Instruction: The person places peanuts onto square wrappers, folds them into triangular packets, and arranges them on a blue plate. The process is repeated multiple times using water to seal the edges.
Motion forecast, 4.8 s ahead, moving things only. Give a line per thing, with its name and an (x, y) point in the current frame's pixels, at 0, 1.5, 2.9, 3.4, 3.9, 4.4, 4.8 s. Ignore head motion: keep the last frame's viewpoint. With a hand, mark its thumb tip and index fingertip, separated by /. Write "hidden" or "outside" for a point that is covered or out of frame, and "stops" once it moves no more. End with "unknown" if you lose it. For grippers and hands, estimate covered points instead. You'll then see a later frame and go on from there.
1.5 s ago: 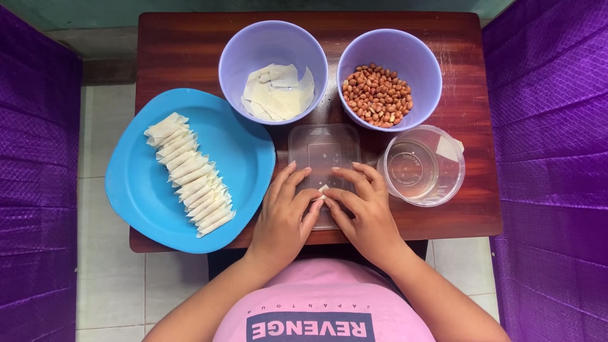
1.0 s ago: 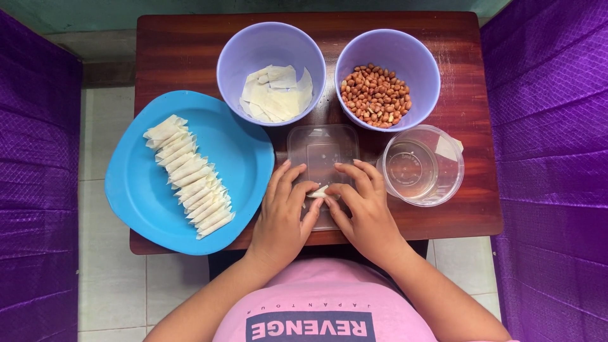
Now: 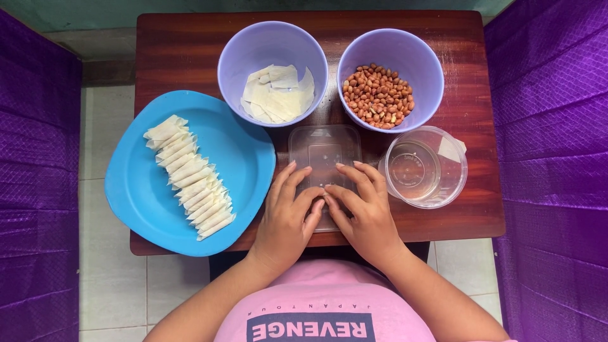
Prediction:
white rolled wrapper packet: (321, 195) (332, 209) (273, 235) (211, 226) (210, 222) (212, 221) (207, 220)
left hand: (321, 200)/(321, 192) (331, 215)/(334, 206) (263, 244)/(263, 227) (189, 236)/(188, 226) (182, 231)/(185, 223) (190, 227)/(192, 221) (187, 228)/(184, 220)
right hand: (329, 196)/(327, 189) (338, 210)/(331, 210) (277, 239)/(264, 229) (199, 231)/(195, 225) (190, 226)/(194, 223) (193, 224)/(199, 220) (198, 223)/(200, 219)

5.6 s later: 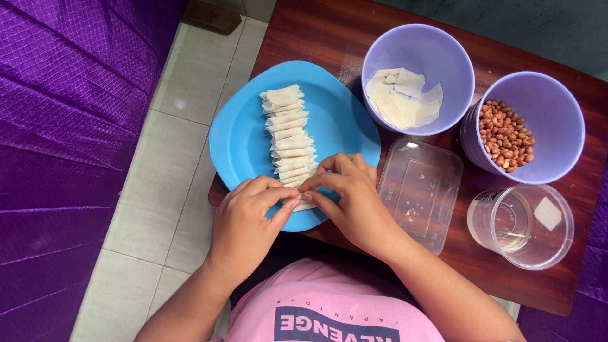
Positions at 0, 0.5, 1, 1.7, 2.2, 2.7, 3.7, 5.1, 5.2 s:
white square wrapper: hidden hidden hidden hidden hidden hidden hidden (404, 124) (404, 153)
left hand: (293, 198)/(298, 196) (296, 197)/(295, 195) (294, 195)/(294, 191) (345, 186)/(346, 172) (370, 103)/(371, 87) (357, 86)/(362, 90) (365, 83)/(367, 92) (437, 117)/(454, 96) (426, 155)/(452, 121)
right hand: (304, 195)/(304, 192) (308, 200)/(308, 195) (307, 205)/(307, 195) (378, 165)/(373, 155) (373, 108)/(380, 95) (385, 109)/(390, 101) (395, 106)/(390, 100) (434, 123)/(431, 117) (440, 151)/(435, 149)

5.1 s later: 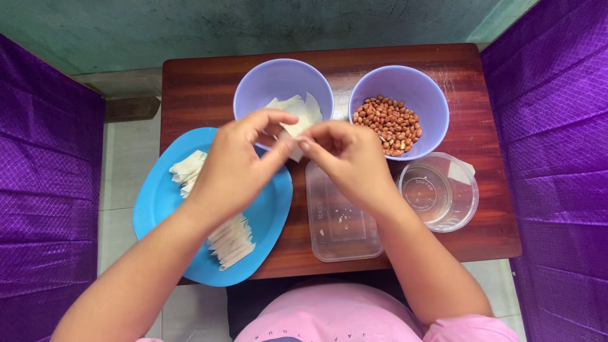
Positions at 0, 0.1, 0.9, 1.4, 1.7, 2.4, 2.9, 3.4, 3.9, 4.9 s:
white square wrapper: (295, 148) (306, 173) (346, 222) (346, 220) (347, 221) (354, 222) (352, 219) (352, 219) (352, 219) (349, 215)
left hand: (292, 143)/(299, 121) (300, 176)/(308, 140) (339, 240)/(346, 219) (341, 241)/(348, 216) (344, 241)/(349, 220) (355, 243)/(369, 223) (362, 127)/(359, 129) (356, 119)/(361, 125) (391, 122)/(391, 123) (347, 236)/(348, 218)
right hand: (302, 144)/(297, 141) (316, 166)/(314, 164) (360, 235)/(357, 220) (357, 237)/(354, 214) (357, 238)/(358, 220) (400, 248)/(392, 230) (401, 135)/(397, 130) (379, 130)/(378, 126) (408, 122)/(413, 116) (352, 227)/(354, 224)

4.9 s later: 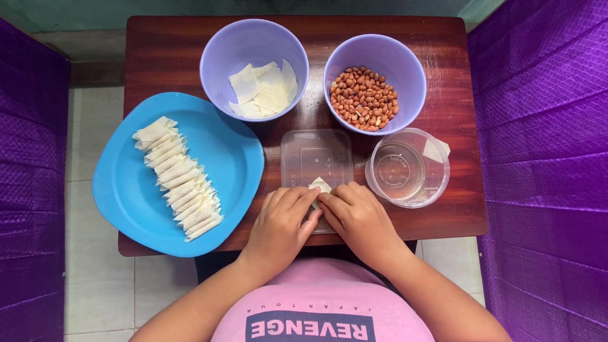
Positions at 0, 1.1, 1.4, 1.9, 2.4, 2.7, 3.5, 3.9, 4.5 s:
left hand: (317, 210)/(318, 192) (309, 201)/(311, 198) (308, 199)/(311, 194) (312, 203)/(312, 199) (314, 210)/(314, 209) (314, 209)/(316, 205) stops

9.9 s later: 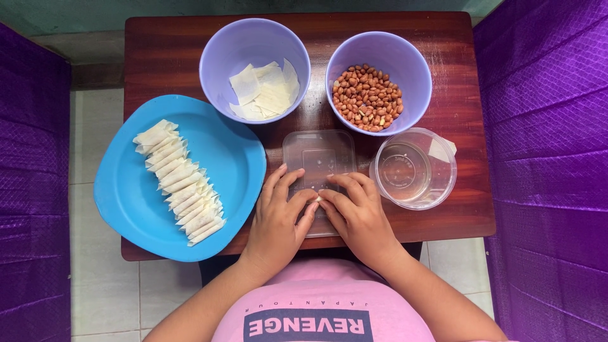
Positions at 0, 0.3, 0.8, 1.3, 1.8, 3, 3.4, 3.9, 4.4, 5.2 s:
left hand: (314, 204)/(314, 197) (317, 206)/(314, 198) (317, 206)/(314, 198) (316, 205)/(313, 197) (313, 206)/(313, 198) (319, 207)/(316, 201) (318, 208)/(311, 198) (318, 209)/(312, 202) (321, 222)/(317, 219) (321, 219)/(320, 217)
right hand: (323, 201)/(322, 194) (324, 202)/(324, 197) (326, 205)/(324, 200) (322, 204)/(322, 199) (322, 202)/(320, 189) (375, 201)/(385, 186) (336, 210)/(334, 194) (337, 209)/(333, 206) (333, 207)/(326, 201) (326, 208)/(326, 205)

